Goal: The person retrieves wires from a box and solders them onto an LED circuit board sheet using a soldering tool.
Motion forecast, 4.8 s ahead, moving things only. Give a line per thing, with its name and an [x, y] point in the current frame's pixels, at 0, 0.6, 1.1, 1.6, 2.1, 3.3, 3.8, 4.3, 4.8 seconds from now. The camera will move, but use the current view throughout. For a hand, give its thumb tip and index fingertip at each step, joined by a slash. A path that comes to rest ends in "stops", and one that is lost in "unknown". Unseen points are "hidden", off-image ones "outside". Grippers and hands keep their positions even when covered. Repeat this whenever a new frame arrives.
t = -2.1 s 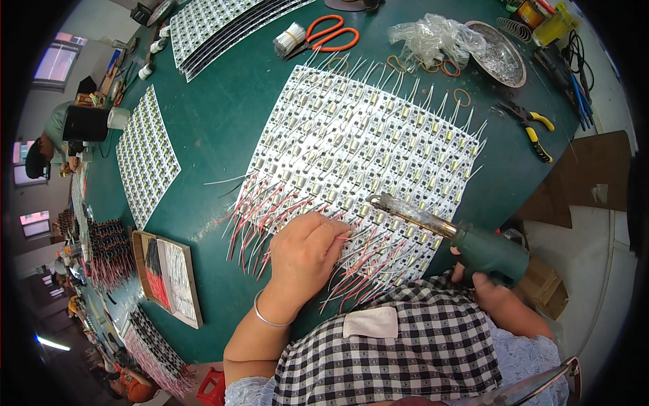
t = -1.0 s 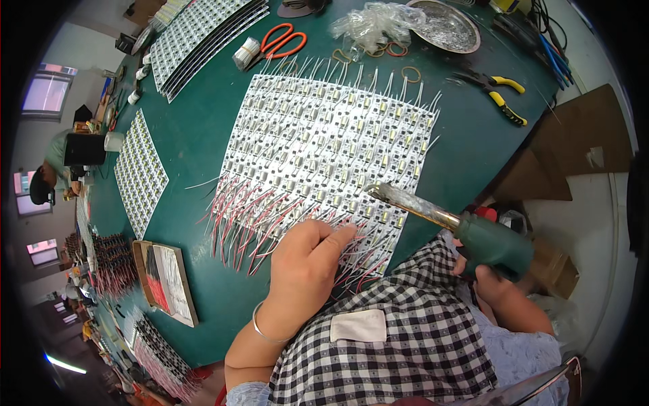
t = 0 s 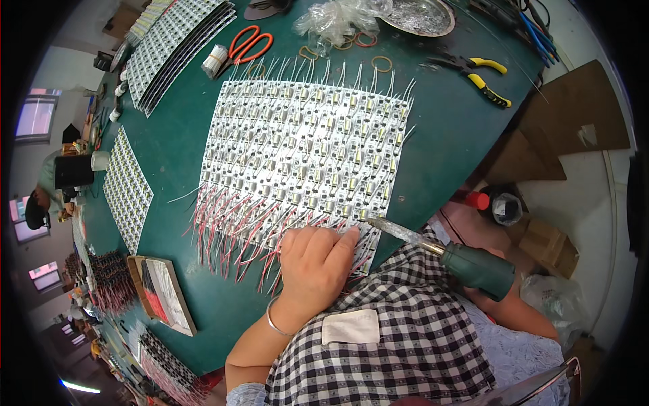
green soldering gun: [464, 262] [458, 267] [468, 264] [486, 256] [480, 256] [484, 239] [442, 146] [395, 158] [460, 130]
left hand: [341, 245]/[355, 233] [343, 245]/[358, 234] [344, 245]/[358, 233] [294, 262]/[300, 251] [368, 243]/[370, 243] [368, 237]/[368, 237] [355, 233]/[348, 215] [337, 242]/[335, 217] [208, 155]/[206, 164]
right hand: [455, 298]/[454, 266] [447, 282]/[444, 268] [457, 288]/[459, 258] [475, 270]/[470, 267] [474, 275]/[466, 260] [475, 263]/[466, 244] [457, 176]/[423, 149] [408, 185]/[376, 165] [471, 159]/[439, 139]

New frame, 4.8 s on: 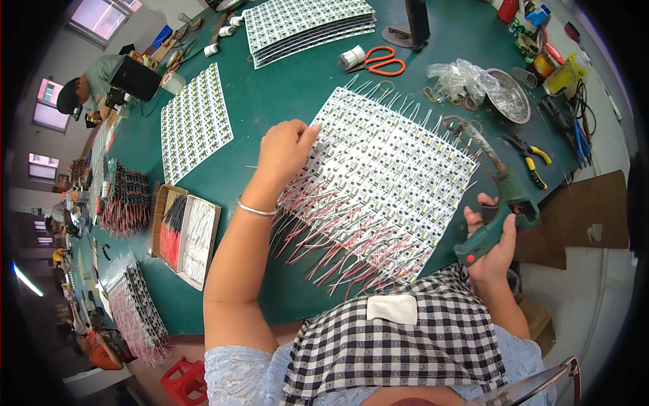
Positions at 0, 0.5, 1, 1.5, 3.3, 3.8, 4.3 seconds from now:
green soldering gun: [512, 193] [512, 184] [525, 196] [526, 200] [534, 223] [532, 223] [535, 231]
left hand: [316, 130]/[305, 136] [311, 181]/[309, 176] [334, 147]/[318, 147] [314, 227]/[313, 218] [410, 222]/[408, 216] [381, 245]/[373, 239] [444, 217]/[435, 205]
right hand: [514, 214]/[496, 195] [514, 204]/[494, 186] [525, 221]/[506, 199] [525, 224]/[506, 202] [533, 246]/[516, 221] [529, 245]/[516, 221] [530, 253]/[520, 227]

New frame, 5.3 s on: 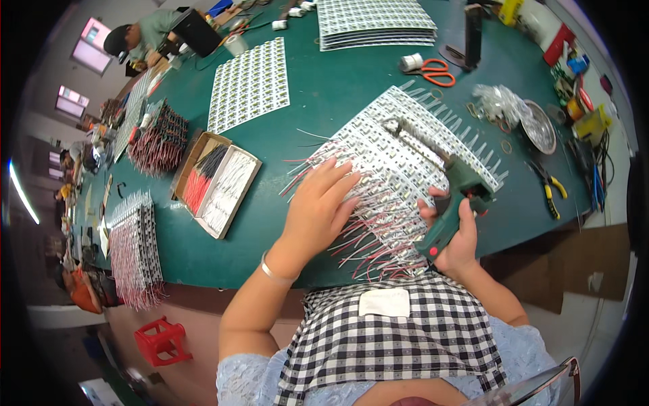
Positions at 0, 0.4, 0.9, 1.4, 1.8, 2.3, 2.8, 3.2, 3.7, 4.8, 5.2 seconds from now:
green soldering gun: [463, 180] [493, 180] [494, 188] [500, 193] [497, 189] [538, 185] [539, 174] [539, 167] [514, 169] [509, 168] [504, 172]
bunch of black wires: hidden hidden hidden hidden hidden hidden hidden hidden [220, 158] [190, 149] [268, 174]
left hand: [354, 203]/[360, 179] [364, 176]/[349, 141] [373, 160]/[359, 129] [365, 141]/[366, 137] [352, 160]/[355, 151] [177, 185]/[177, 184] [191, 185]/[187, 182] [199, 168]/[197, 162] [213, 158]/[214, 153] [191, 144]/[193, 143] [265, 172]/[271, 166]
right hand: [468, 199]/[440, 190] [499, 205]/[472, 187] [493, 208]/[474, 190] [499, 214]/[481, 195] [498, 207]/[474, 193] [536, 193]/[516, 177] [554, 186]/[553, 151] [534, 194]/[528, 182] [512, 189]/[503, 176] [503, 192]/[498, 180] [498, 192]/[493, 178]

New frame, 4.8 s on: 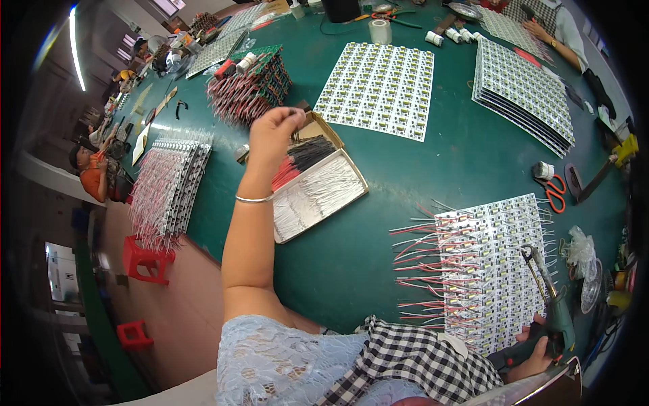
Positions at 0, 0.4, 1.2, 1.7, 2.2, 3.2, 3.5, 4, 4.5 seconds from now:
green soldering gun: [559, 318] [555, 322] [519, 304] [523, 297] [525, 300] [598, 245] [563, 261] [516, 271] [513, 271]
bunch of black wires: [297, 124] [381, 212] [458, 296] [469, 302] [476, 289] hidden hidden hidden hidden
left hand: [302, 120]/[303, 118] [379, 208]/[388, 206] [470, 310]/[469, 314] [471, 301]/[472, 307] [475, 294]/[480, 295] [468, 206]/[475, 207] stops
right hand: [544, 336]/[545, 319] [543, 337]/[544, 319] [501, 325]/[503, 301] [521, 321]/[507, 286] [517, 321]/[508, 291] [585, 266]/[587, 241] [553, 280]/[553, 261] [501, 293]/[507, 281] [496, 295]/[508, 276]

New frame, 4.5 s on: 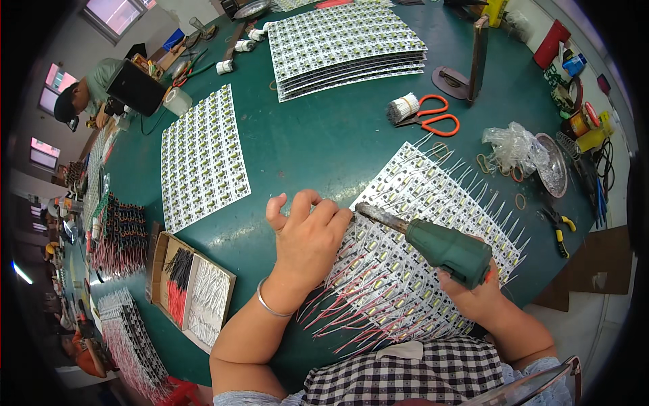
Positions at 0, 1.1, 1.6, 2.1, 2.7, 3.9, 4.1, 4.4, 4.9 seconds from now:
green soldering gun: [441, 245] [455, 256] [472, 261] [475, 265] [459, 274] [501, 262] [507, 263] [512, 258] [486, 286]
left hand: [334, 220]/[344, 216] [346, 230]/[354, 226] [346, 229]/[354, 226] [353, 243]/[365, 234] [357, 248]/[368, 236] [358, 243]/[367, 236] [356, 244]/[366, 236] [309, 242]/[320, 233] [369, 259]/[378, 247]
right hand: [436, 283]/[439, 254] [448, 291]/[450, 273] [455, 293]/[457, 270] [463, 300]/[467, 278] [453, 304]/[457, 283] [489, 289]/[490, 263] [496, 291]/[496, 260] [501, 286]/[501, 257] [473, 312]/[472, 296]

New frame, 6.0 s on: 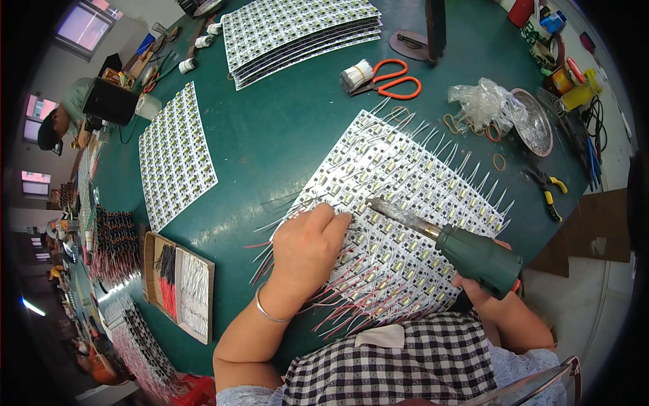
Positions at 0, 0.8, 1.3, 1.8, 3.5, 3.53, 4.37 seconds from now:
green soldering gun: [471, 254] [461, 262] [486, 261] [485, 270] [462, 261] [462, 261] [515, 249]
left hand: [334, 231]/[344, 220] [349, 242]/[356, 227] [346, 238]/[356, 229] [349, 255]/[365, 241] [341, 243]/[355, 231] [341, 243]/[355, 231] [341, 234]/[355, 226]
right hand: [458, 279]/[461, 250] [453, 288]/[453, 269] [466, 286]/[468, 257] [473, 292]/[474, 268] [455, 290]/[455, 271] [455, 291]/[455, 271] [497, 286]/[501, 252]

